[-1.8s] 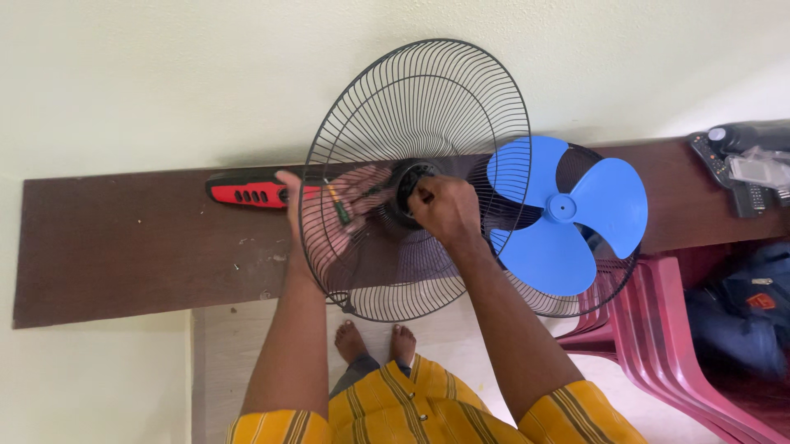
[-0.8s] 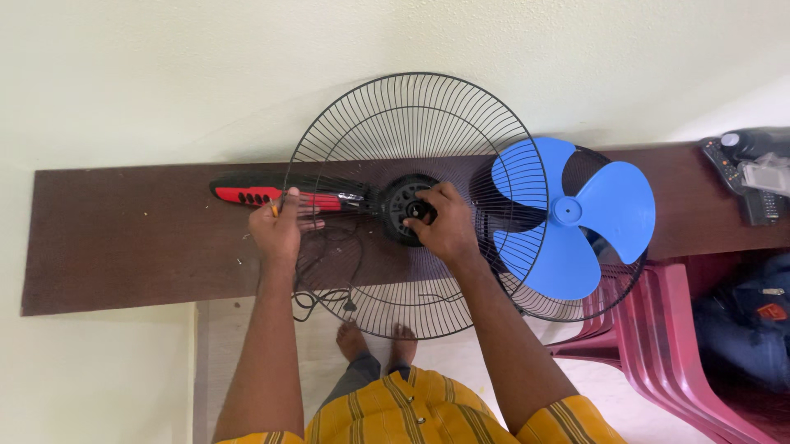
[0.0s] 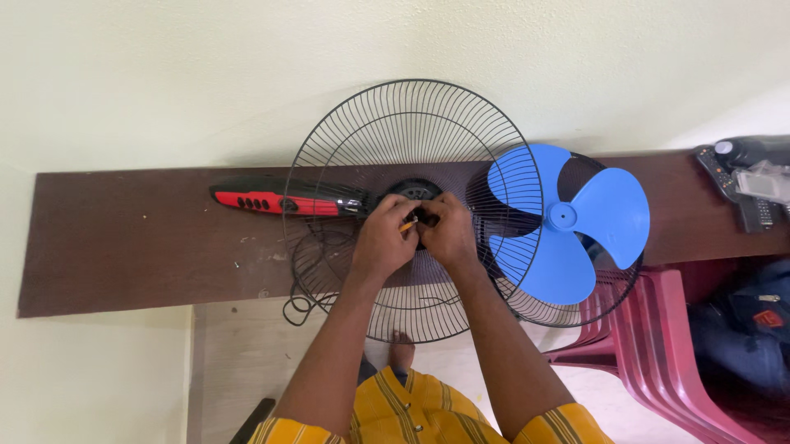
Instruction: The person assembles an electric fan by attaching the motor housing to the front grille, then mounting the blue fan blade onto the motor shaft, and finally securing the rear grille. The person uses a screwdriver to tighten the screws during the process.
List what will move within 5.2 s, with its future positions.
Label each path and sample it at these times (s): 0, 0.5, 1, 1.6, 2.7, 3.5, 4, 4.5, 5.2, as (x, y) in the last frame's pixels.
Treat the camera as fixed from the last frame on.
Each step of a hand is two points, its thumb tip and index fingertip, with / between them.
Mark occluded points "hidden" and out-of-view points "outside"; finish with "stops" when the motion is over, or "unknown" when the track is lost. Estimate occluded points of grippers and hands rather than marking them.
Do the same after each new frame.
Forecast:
small green and yellow screwdriver: (406, 226) (400, 215) (396, 213) (397, 215) (386, 208) (378, 203) stops
left hand: (416, 228)/(418, 198) (416, 226)/(414, 201) (408, 220)/(409, 200) (405, 225)/(410, 197) (396, 210)/(402, 200) (404, 205)/(399, 203) (400, 210)/(398, 195) (390, 225)/(407, 196) (397, 216)/(403, 196)
right hand: (420, 222)/(420, 202) (429, 235)/(433, 197) (407, 225)/(418, 199) (408, 234)/(421, 200) (409, 232)/(420, 208) (399, 234)/(428, 218) (402, 234)/(429, 221) (401, 230)/(426, 217) (407, 232)/(430, 199)

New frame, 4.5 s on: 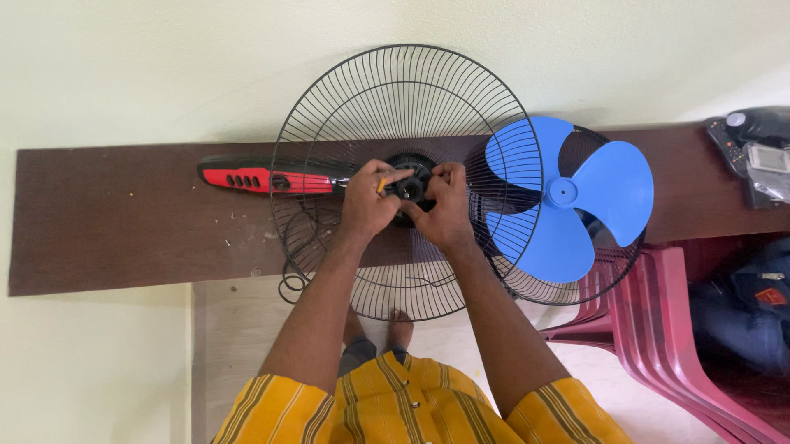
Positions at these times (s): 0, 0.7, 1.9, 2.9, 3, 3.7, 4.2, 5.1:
left hand: (390, 202)/(407, 173) (397, 193)/(404, 172) (404, 196)/(403, 167) (397, 201)/(403, 166) (397, 202)/(403, 166) (399, 182)/(397, 168) (400, 197)/(399, 169) (402, 200)/(399, 169)
right hand: (401, 207)/(427, 195) (408, 209)/(432, 176) (409, 209)/(430, 191) (409, 207)/(426, 182) (405, 207)/(429, 188) (402, 206)/(430, 199) (402, 200)/(431, 198) (405, 206)/(431, 188)

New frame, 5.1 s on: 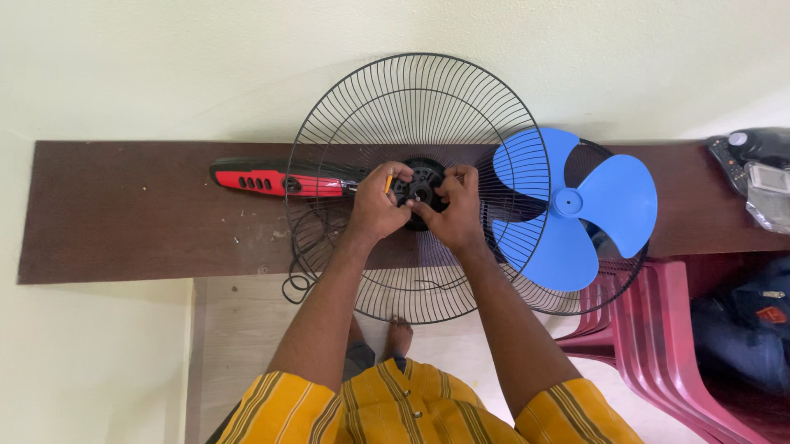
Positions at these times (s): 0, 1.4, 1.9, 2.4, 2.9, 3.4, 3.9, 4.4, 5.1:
small green and yellow screwdriver: (389, 184) (389, 185) (393, 186) (388, 184) (390, 185) (385, 183) (391, 185) (408, 191) (410, 190)
left hand: (410, 204)/(409, 173) (409, 193)/(407, 175) (406, 194)/(413, 176) (403, 187)/(408, 170) (403, 206)/(407, 177) (404, 200)/(406, 174) (406, 200)/(414, 173) (418, 201)/(420, 173) (422, 188)/(418, 169)
right hand: (413, 209)/(439, 192) (411, 213)/(437, 191) (417, 211)/(426, 179) (409, 212)/(428, 179) (414, 211)/(424, 176) (411, 209)/(430, 182) (407, 205)/(432, 178) (420, 193)/(432, 184) (421, 193)/(422, 187)

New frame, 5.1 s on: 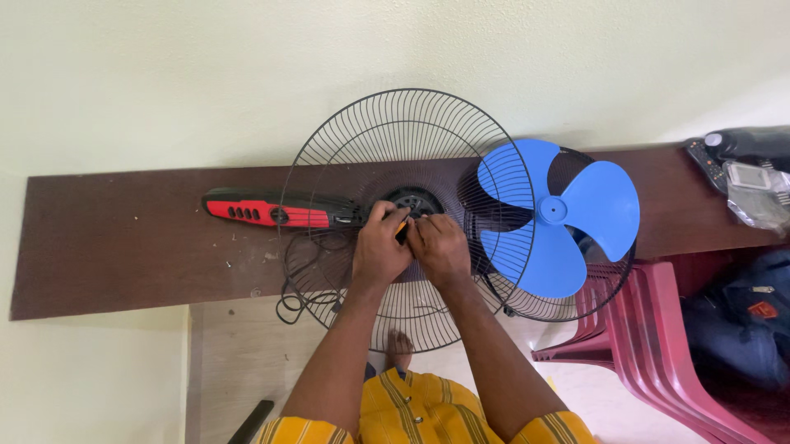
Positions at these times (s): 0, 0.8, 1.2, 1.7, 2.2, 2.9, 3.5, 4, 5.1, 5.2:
red and black fan body with wire grille: (409, 218) (408, 224) (408, 222) (403, 220) (401, 215) (397, 220) (409, 224) (412, 228) (415, 235) (412, 235)
blue three-blade fan propeller: (553, 210) (553, 210) (553, 210) (553, 210) (557, 206) (635, 171) (490, 222) (428, 238) (435, 251) (431, 253)
small green and yellow screwdriver: (400, 228) (394, 223) (393, 221) (385, 219) (371, 217) (358, 212) hidden hidden (377, 223) (373, 222)
left hand: (412, 226)/(407, 208) (415, 227)/(406, 221) (414, 225)/(405, 220) (410, 224)/(401, 214) (406, 215)/(396, 212) (378, 214)/(389, 211) (370, 203)/(392, 218) (417, 234)/(416, 204) (386, 238)/(410, 230) (382, 241)/(403, 232)
right hand: (412, 231)/(412, 225) (425, 223)/(427, 216) (503, 212)/(508, 209) (567, 263)/(574, 266) (560, 276)/(561, 271) (654, 260)/(648, 252) (568, 240)/(567, 230) (484, 228)/(498, 215) (414, 268)/(430, 219) (409, 270)/(425, 220)

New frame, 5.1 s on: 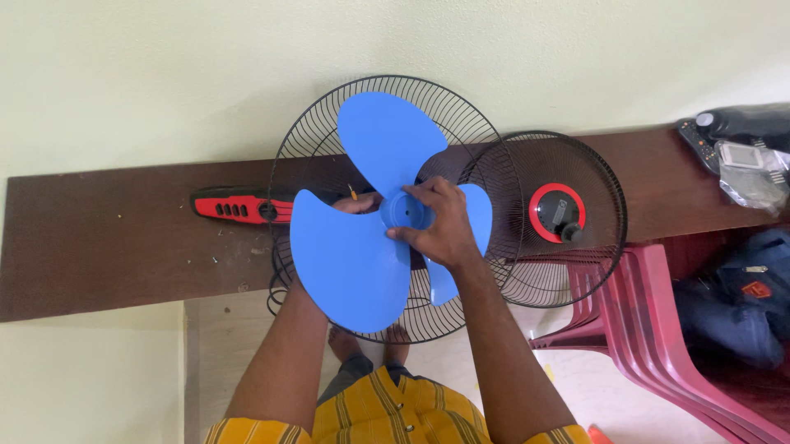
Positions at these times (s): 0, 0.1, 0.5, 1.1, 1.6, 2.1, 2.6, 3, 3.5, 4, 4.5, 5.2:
blue three-blade fan propeller: (404, 212) (399, 214) (397, 213) (401, 204) (395, 208) (393, 205) (388, 206) stops
small green and yellow screwdriver: (353, 194) (350, 193) (345, 192) (282, 166) (332, 168) (363, 200) (370, 193) (369, 190) (369, 188) (367, 188) (365, 188) (360, 191)
left hand: (362, 208)/(387, 201) (359, 212)/(381, 204) (347, 209)/(365, 199) (303, 165)/(336, 153) (333, 172)/(331, 177) (361, 207)/(362, 204) (376, 210)/(360, 204) (381, 207)/(365, 192) (375, 210)/(356, 198) (376, 208)/(363, 192) (380, 211)/(362, 190) (375, 223)/(363, 200)

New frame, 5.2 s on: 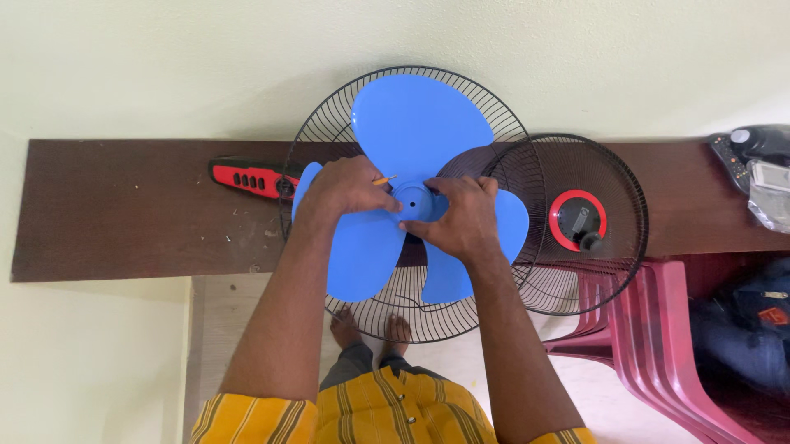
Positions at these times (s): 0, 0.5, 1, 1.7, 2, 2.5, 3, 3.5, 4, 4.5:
blue three-blade fan propeller: (411, 203) (413, 206) (416, 210) (430, 220) (425, 224) (421, 222) (418, 221) (418, 212) (415, 202) (415, 195)
small green and yellow screwdriver: (381, 181) (381, 185) (389, 179) (400, 171) (404, 171) (405, 168) (389, 150) (328, 182) (395, 266) (378, 256)
left hand: (394, 215)/(383, 191) (393, 223)/(383, 188) (386, 200)/(380, 186) (390, 192)/(378, 172) (392, 206)/(382, 175) (389, 195)/(386, 174) (386, 172)/(379, 168) (335, 171)/(339, 158) (405, 264)/(410, 243) (398, 245)/(396, 239)
right hand: (404, 232)/(429, 188) (409, 235)/(431, 189) (412, 236)/(432, 192) (426, 252)/(450, 193) (430, 251)/(443, 210) (432, 228)/(457, 223) (424, 218)/(432, 219) (425, 208)/(433, 213) (422, 200)/(433, 209) (423, 193)/(432, 203)

